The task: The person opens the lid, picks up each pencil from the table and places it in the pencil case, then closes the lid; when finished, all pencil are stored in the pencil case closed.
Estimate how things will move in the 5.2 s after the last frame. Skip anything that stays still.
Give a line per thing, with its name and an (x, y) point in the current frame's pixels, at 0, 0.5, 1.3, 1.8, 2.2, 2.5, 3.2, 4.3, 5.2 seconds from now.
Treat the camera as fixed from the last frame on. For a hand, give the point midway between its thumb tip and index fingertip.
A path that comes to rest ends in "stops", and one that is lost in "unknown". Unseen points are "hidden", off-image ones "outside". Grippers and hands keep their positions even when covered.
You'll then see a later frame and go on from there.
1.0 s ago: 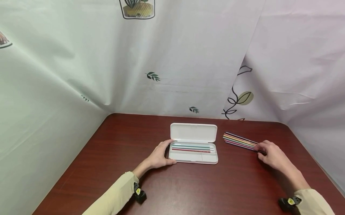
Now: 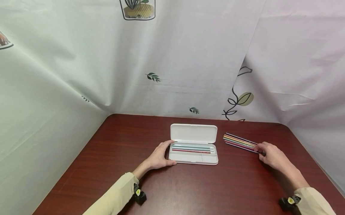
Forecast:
dark blue striped pencil: (246, 149) (246, 150) (239, 148) (230, 148) (216, 148) (207, 148) (195, 149) stops
right hand: (258, 156) (258, 156) (252, 154) (242, 153) (228, 153) (218, 152) (207, 151) (218, 146) (255, 153)

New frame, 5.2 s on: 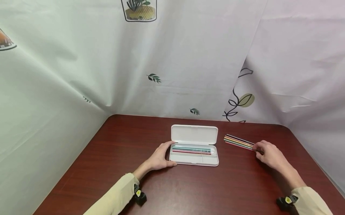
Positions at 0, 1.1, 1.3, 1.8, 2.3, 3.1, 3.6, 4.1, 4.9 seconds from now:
magenta pencil: (247, 149) (246, 150) (246, 150) (244, 150) (240, 151) (231, 151) (221, 150) (211, 149) (196, 150)
right hand: (256, 154) (255, 156) (255, 156) (253, 155) (250, 156) (241, 156) (231, 154) (221, 154) (208, 153)

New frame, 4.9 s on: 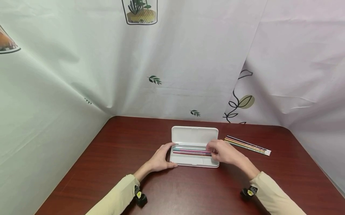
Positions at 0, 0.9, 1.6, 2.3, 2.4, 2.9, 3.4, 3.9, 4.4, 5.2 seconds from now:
green pencil: (247, 148) (247, 148) (247, 148) (247, 148) (247, 148) (247, 148) (246, 148) (246, 149) (246, 149) (236, 152)
right hand: (209, 154) (203, 155) (210, 151) (254, 153) (256, 154) (259, 154) (260, 154) (259, 156) (258, 157) (252, 159)

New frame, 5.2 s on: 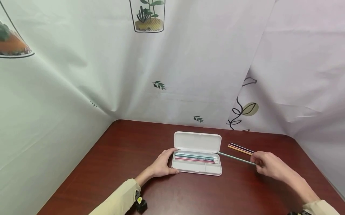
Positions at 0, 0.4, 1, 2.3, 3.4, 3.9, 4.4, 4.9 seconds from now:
green pencil: (239, 159) (230, 158) (217, 155) (198, 156) (195, 157) stops
right hand: (256, 167) (247, 164) (232, 160) (212, 160) (208, 161) (233, 156) (262, 160) (264, 161)

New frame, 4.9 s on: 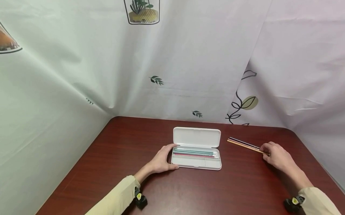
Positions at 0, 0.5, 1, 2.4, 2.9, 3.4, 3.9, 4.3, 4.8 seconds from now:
yellow pencil: (250, 148) (250, 149) (250, 149) (242, 155) (229, 154) (217, 153) (205, 152) (199, 152) (196, 152)
right hand: (264, 155) (264, 156) (263, 157) (257, 163) (245, 162) (233, 159) (221, 157) (215, 156) (210, 156)

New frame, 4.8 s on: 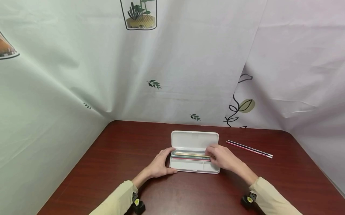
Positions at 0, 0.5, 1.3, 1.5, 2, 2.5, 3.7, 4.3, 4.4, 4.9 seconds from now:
pink striped pencil: (249, 149) (249, 149) (249, 149) (249, 149) (249, 149) (249, 150) (247, 151) (245, 154) (244, 154) (240, 156)
right hand: (209, 159) (206, 160) (234, 154) (250, 155) (264, 158) (265, 159) (264, 160) (265, 162) (264, 162) (258, 163)

